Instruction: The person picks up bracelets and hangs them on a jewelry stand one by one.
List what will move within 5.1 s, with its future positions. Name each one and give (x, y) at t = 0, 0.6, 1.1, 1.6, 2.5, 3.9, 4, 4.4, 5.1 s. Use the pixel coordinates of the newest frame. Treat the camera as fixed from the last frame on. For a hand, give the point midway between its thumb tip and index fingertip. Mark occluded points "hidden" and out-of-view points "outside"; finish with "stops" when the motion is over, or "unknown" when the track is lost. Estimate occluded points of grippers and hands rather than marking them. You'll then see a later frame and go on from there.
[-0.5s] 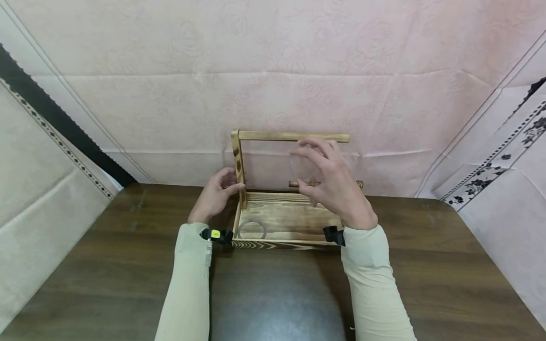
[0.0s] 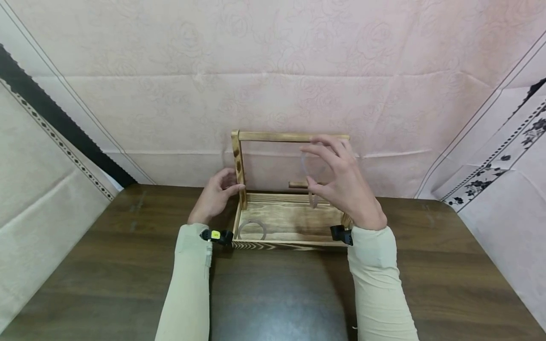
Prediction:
translucent pale pink bangle: (315, 166) (325, 160) (336, 156) (343, 153) (344, 149) (325, 147) (322, 147) (317, 147) (306, 149)
right hand: (303, 165) (314, 161) (325, 157) (334, 154) (335, 149) (315, 148) (314, 148) (309, 148) (297, 151)

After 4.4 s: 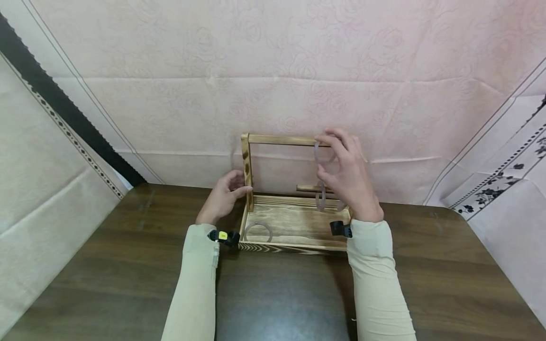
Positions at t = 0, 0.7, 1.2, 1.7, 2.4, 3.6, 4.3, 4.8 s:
translucent pale pink bangle: (325, 152) (313, 153) (308, 152) (300, 152) (291, 151) (277, 151) stops
right hand: (316, 152) (305, 154) (299, 154) (292, 154) (280, 152) (268, 153) (269, 154) (270, 165)

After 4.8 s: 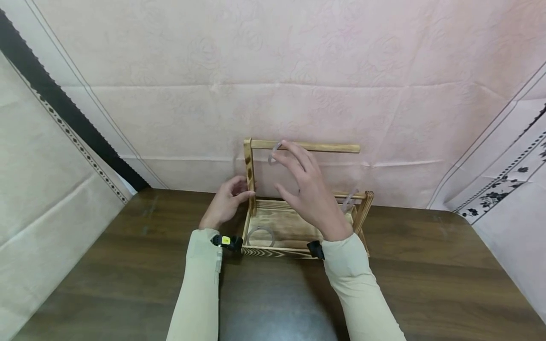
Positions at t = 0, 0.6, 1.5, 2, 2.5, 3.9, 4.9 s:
right hand: (272, 170) (270, 183) (263, 210) (260, 220) (257, 230) (256, 237) (255, 235)

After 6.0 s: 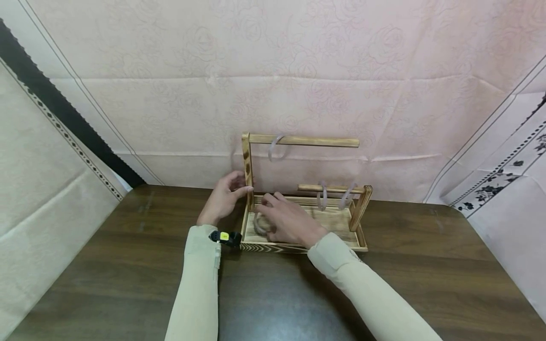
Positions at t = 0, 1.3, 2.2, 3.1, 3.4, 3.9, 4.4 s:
translucent pale pink bangle: (265, 224) (267, 214) (272, 203) (281, 195) (283, 192) (292, 186) (300, 180)
right hand: (260, 225) (259, 218) (265, 205) (271, 200) (274, 197) (281, 190) (289, 184)

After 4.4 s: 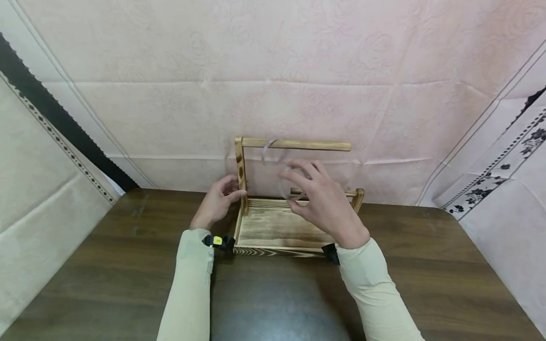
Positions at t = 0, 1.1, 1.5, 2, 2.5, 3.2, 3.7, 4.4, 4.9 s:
translucent pale pink bangle: (293, 183) (309, 172) (315, 169) (320, 167) (326, 165) (335, 162) (340, 160) (340, 156) (337, 153)
right hand: (282, 187) (297, 173) (303, 170) (309, 169) (316, 167) (324, 164) (330, 162) (331, 158) (328, 156)

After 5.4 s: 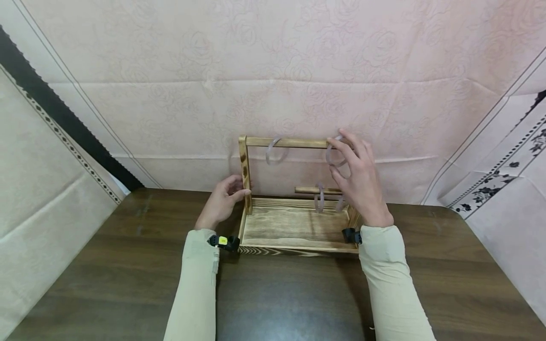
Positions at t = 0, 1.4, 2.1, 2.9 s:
translucent pale pink bangle: (338, 152) (320, 152) (313, 152) (307, 153)
right hand: (328, 154) (312, 154) (304, 154) (299, 157)

